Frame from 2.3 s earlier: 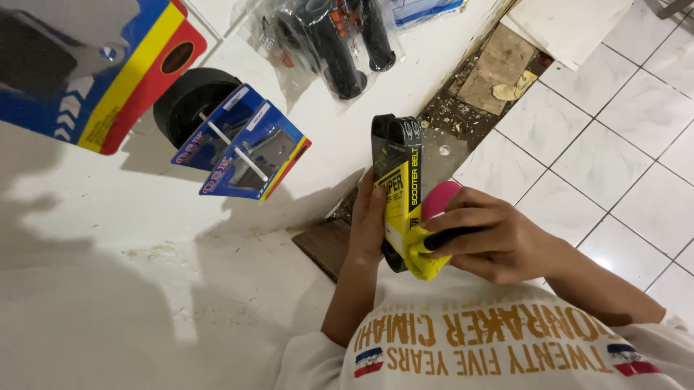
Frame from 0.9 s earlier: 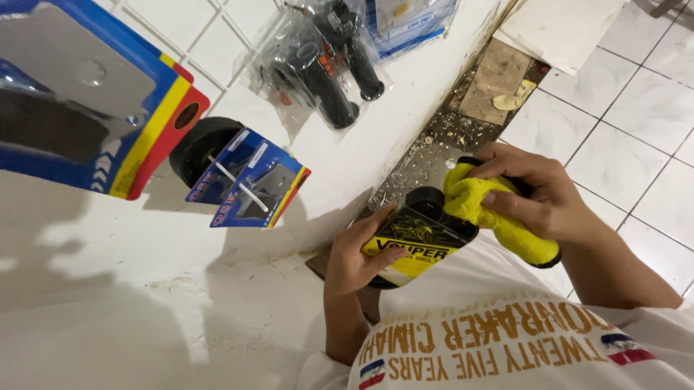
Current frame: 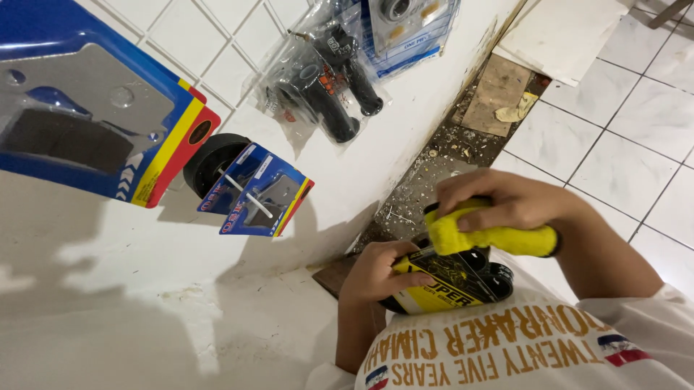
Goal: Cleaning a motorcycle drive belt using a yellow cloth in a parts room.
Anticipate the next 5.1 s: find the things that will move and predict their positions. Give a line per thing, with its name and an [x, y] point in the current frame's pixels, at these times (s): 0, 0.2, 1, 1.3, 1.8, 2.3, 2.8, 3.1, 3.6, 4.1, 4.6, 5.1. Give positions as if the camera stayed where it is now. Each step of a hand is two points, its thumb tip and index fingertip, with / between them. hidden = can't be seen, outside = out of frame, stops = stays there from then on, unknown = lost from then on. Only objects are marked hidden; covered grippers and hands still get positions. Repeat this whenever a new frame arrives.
black scooter belt in yellow and black sleeve: [447, 282] [440, 281] [419, 253] [416, 232] [417, 232] [413, 229] [402, 227] [403, 237] [404, 233] [402, 229] stops
yellow cloth with black trim: [488, 231] [512, 240] [523, 228] [476, 212] [458, 202] [429, 243] [408, 249] [416, 224] [415, 227] [410, 257] [415, 284] [421, 281]
left hand: [430, 284]/[421, 261] [424, 279]/[413, 258] [400, 250]/[393, 241] [394, 226]/[404, 213] [397, 218]/[416, 229] [395, 211]/[420, 216] [390, 209]/[415, 213] [386, 215]/[412, 214] [390, 214]/[412, 225] [387, 216]/[411, 215] [384, 210]/[407, 211] [382, 212]/[407, 213]
right hand: [462, 230]/[444, 222] [491, 238]/[472, 229] [509, 222]/[486, 208] [483, 211]/[476, 187] [464, 213]/[457, 185] [441, 269]/[427, 243] [421, 269]/[407, 248] [428, 248]/[414, 226] [427, 250]/[413, 222] [427, 277]/[409, 255] [433, 300]/[413, 291] [443, 293]/[419, 283]

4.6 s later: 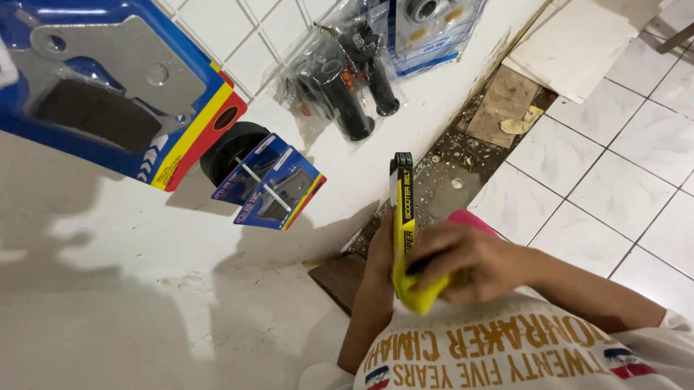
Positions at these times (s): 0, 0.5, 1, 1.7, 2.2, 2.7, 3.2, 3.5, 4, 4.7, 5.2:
black scooter belt in yellow and black sleeve: [403, 227] [404, 228] [408, 234] [423, 247] [426, 260] [445, 279] [449, 279] [445, 277] [437, 261] [421, 247] [438, 245]
yellow cloth with black trim: [421, 285] [426, 282] [428, 287] [466, 209] [483, 231] [475, 222] [471, 225] [469, 222] [462, 194] [427, 170] [468, 186]
left hand: [386, 209]/[409, 211] [384, 211]/[410, 214] [384, 216]/[416, 215] [401, 224]/[421, 230] [405, 234]/[412, 231] [425, 250]/[432, 239] [429, 250]/[438, 244] [426, 249]/[428, 251] [418, 231]/[426, 244] [400, 221]/[419, 240] [416, 222]/[435, 240]
right hand: [437, 301]/[418, 291] [448, 295]/[425, 284] [449, 300]/[430, 291] [471, 214]/[458, 192] [491, 229]/[467, 214] [469, 210]/[449, 200] [458, 204]/[430, 200] [456, 202]/[433, 200] [454, 176]/[428, 172] [433, 177]/[413, 160] [460, 168]/[450, 153]

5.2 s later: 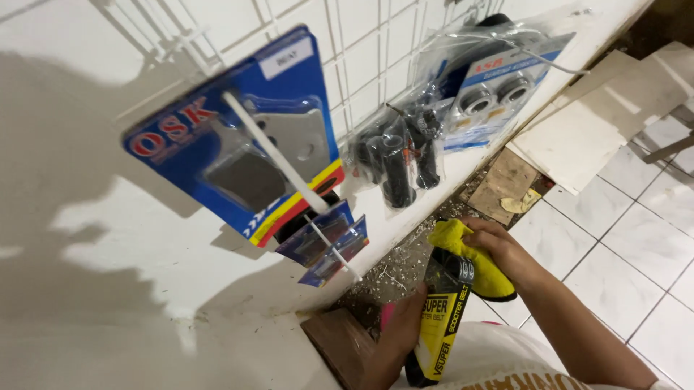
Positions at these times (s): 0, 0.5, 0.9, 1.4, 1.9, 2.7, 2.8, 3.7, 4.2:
black scooter belt in yellow and black sleeve: [441, 313] [446, 314] [438, 304] [408, 278] [420, 279] [408, 265] [418, 267] [427, 279] [435, 284]
yellow cloth with black trim: [475, 258] [487, 260] [491, 250] [431, 343] [465, 253] [441, 304] [444, 288] [442, 275] [446, 251]
left hand: [421, 286]/[438, 306] [426, 285]/[451, 297] [417, 287]/[437, 292] [391, 274]/[417, 276] [400, 293]/[416, 274] [407, 299]/[387, 253] [412, 306]/[398, 263] [425, 323]/[410, 268] [430, 326]/[416, 270]
right hand: [470, 240]/[459, 222] [490, 237]/[474, 234] [502, 254]/[491, 232] [452, 362]/[427, 341] [471, 261]/[464, 238] [453, 327]/[439, 311] [457, 315]/[449, 292] [445, 296]/[445, 275] [455, 270]/[448, 252]

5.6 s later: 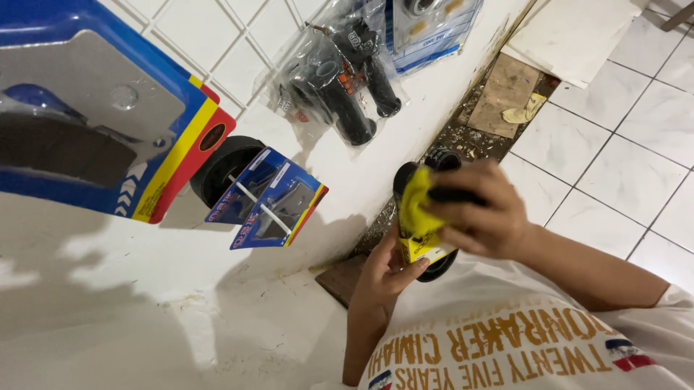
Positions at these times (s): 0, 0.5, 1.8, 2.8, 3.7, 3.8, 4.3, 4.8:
black scooter belt in yellow and black sleeve: [424, 222] [420, 218] [421, 218] [422, 217] [427, 218] [423, 203] [422, 216] [427, 217]
yellow cloth with black trim: [424, 202] [425, 187] [423, 193] [429, 175] [424, 204] [410, 231] [423, 168] [417, 187]
right hand: [430, 234]/[428, 210] [436, 212]/[426, 192] [432, 221]/[424, 196] [439, 205]/[439, 179] [438, 232]/[433, 204] [421, 253]/[410, 233] [431, 191]/[428, 163] [430, 211]/[417, 183]

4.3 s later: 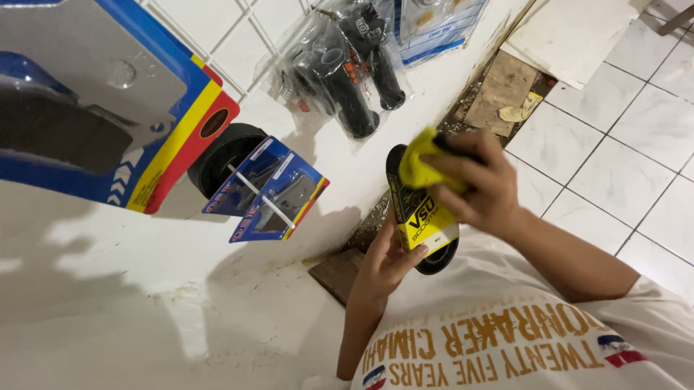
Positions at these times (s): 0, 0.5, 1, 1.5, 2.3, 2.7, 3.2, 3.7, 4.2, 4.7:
black scooter belt in yellow and black sleeve: [423, 211] [427, 212] [424, 200] [414, 204] [416, 194] [410, 189] [422, 148] [434, 150] [449, 171] [451, 177]
yellow cloth with black trim: [428, 161] [421, 181] [408, 230] [433, 201] [452, 193] [452, 194] [452, 164] [458, 109] [474, 121] [458, 153]
left hand: [424, 249]/[404, 198] [422, 246]/[403, 198] [415, 248]/[410, 210] [407, 240]/[384, 200] [409, 234]/[390, 193] [396, 216]/[383, 181] [404, 166]/[394, 136] [418, 179]/[408, 136] [431, 202]/[425, 151] [433, 206]/[427, 154]
right hand: [435, 186]/[433, 157] [433, 205]/[421, 177] [419, 253]/[403, 233] [443, 221]/[427, 195] [459, 208]/[445, 189] [461, 210]/[450, 190] [455, 179]/[451, 153] [459, 140]/[457, 106] [479, 146]/[480, 116] [467, 183]/[465, 155]

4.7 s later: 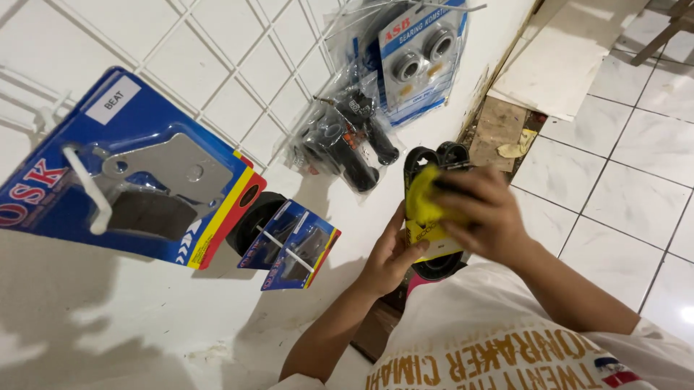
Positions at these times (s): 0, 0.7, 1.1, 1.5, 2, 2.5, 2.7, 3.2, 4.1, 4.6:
black scooter belt in yellow and black sleeve: [435, 217] [430, 209] [424, 202] [421, 200] [422, 203] [418, 202] [419, 198] [420, 207] [424, 215] [425, 216]
yellow cloth with black trim: [430, 197] [434, 197] [429, 192] [426, 190] [422, 194] [410, 188] [406, 207] [412, 214] [413, 226] [418, 202]
left hand: [422, 246]/[410, 199] [421, 235]/[409, 195] [415, 229]/[405, 192] [409, 223]/[401, 187] [412, 228]/[399, 189] [407, 232]/[392, 189] [406, 234]/[393, 189] [399, 238]/[395, 194] [404, 242]/[403, 196] [410, 246]/[408, 194]
right hand: [445, 222]/[436, 199] [443, 215]/[431, 192] [436, 211]/[426, 188] [434, 212]/[425, 190] [429, 213]/[419, 190] [422, 212]/[408, 189] [424, 227]/[405, 204] [427, 234]/[409, 214] [426, 248]/[407, 230] [432, 224]/[418, 203]

